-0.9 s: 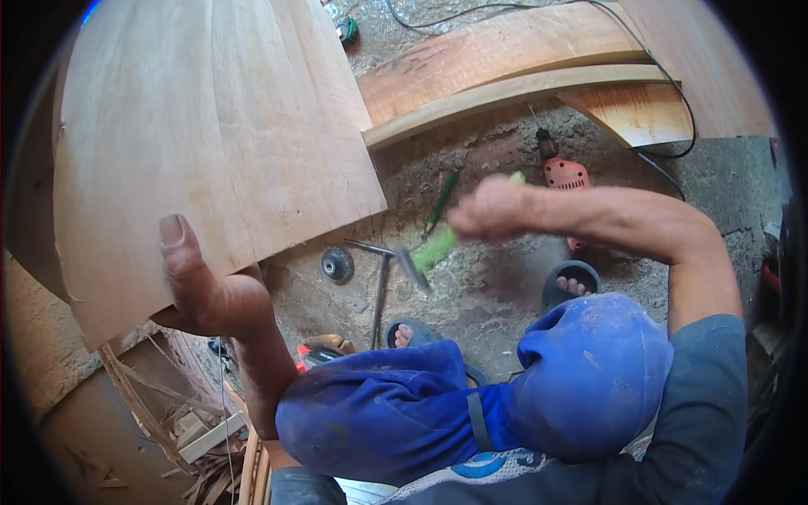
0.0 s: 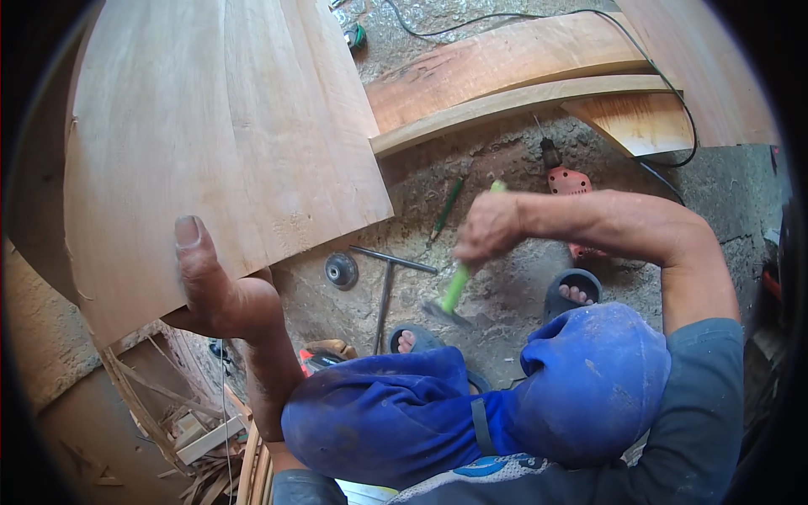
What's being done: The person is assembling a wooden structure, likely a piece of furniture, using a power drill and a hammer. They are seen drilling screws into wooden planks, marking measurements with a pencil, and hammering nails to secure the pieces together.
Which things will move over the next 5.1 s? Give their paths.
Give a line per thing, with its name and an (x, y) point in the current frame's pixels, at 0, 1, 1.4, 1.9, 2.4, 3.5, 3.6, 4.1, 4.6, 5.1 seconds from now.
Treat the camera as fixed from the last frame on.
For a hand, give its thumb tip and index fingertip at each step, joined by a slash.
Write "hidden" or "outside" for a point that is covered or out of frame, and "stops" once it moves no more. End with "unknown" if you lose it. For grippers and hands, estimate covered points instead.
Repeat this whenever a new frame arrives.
green-handled hammer: (462, 274) (431, 226) (423, 179) (458, 270) (459, 278) (461, 276) (417, 173) (424, 192) (453, 272) (429, 232)
left hand: (179, 229)/(164, 209) (180, 231)/(161, 213) (177, 225)/(160, 209) (185, 222)/(159, 205) (177, 226)/(153, 207) (185, 228)/(166, 212) (186, 236)/(168, 219) (198, 234)/(181, 220) (181, 229)/(170, 212) (178, 221)/(169, 200)
right hand: (466, 229)/(473, 221) (455, 225)/(475, 212) (464, 246)/(477, 230) (464, 213)/(472, 206) (462, 229)/(474, 221) (450, 204)/(463, 193) (446, 205)/(461, 194) (460, 225)/(466, 214) (456, 245)/(469, 232) (455, 226)/(465, 210)

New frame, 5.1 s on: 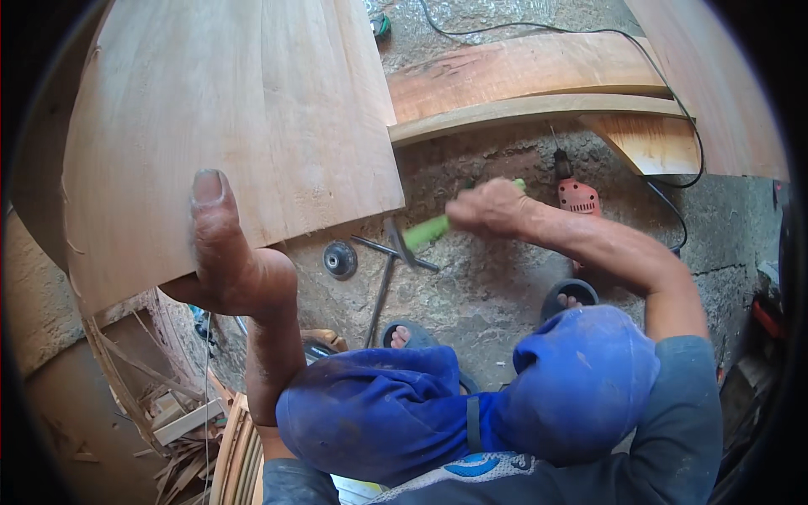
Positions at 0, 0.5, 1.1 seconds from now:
green-handled hammer: (432, 229) (427, 194) (430, 231)
left hand: (182, 190)/(175, 167) (207, 188)/(162, 173) (197, 183)/(167, 156)
right hand: (458, 224)/(470, 210) (454, 198)/(467, 196) (450, 226)/(466, 213)

